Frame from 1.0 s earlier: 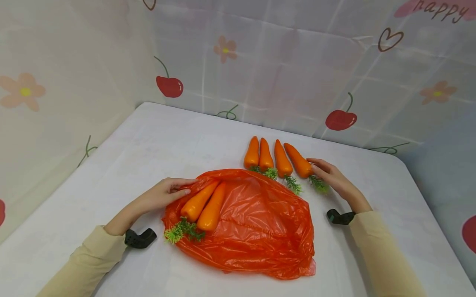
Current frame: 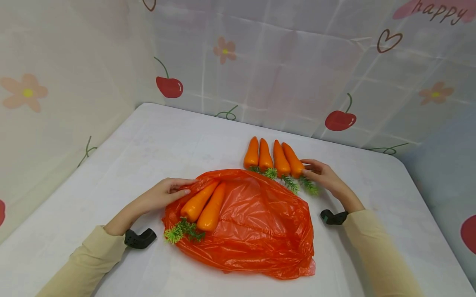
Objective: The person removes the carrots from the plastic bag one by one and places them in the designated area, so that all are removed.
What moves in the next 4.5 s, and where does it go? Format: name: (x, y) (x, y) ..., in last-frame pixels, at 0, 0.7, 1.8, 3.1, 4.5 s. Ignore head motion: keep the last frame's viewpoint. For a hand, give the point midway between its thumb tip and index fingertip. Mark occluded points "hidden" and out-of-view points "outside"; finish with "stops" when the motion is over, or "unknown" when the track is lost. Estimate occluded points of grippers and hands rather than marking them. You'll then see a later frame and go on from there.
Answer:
right hand: (303, 166) (307, 163) (246, 177) (211, 211) (215, 206)

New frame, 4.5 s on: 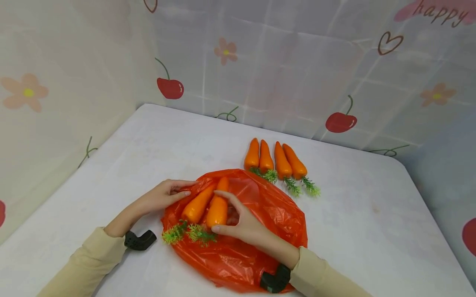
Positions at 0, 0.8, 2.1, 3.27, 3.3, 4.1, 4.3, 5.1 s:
orange carrot with green leaves: (219, 206) (241, 198) (323, 157) (312, 163) stops
right hand: (216, 208) (242, 203) (326, 157) (318, 166) (317, 166) (320, 164) (325, 164) (350, 189)

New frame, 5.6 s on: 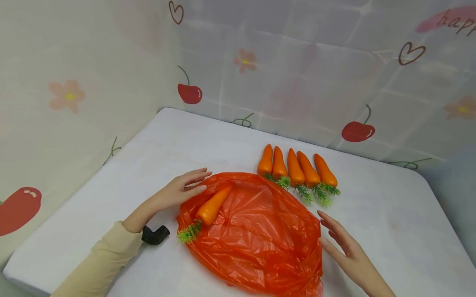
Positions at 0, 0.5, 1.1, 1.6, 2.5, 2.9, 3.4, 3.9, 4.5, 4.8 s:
orange carrot with green leaves: (212, 207) (212, 207) (214, 204) (218, 207) (228, 168) (238, 127) (247, 137) (249, 149) (253, 158) (254, 159)
left hand: (211, 182) (213, 188) (220, 208) (225, 215) (226, 167) (238, 125) (249, 135) (250, 147) (255, 155) (256, 157)
right hand: (320, 223) (309, 236) (305, 246) (301, 250) stops

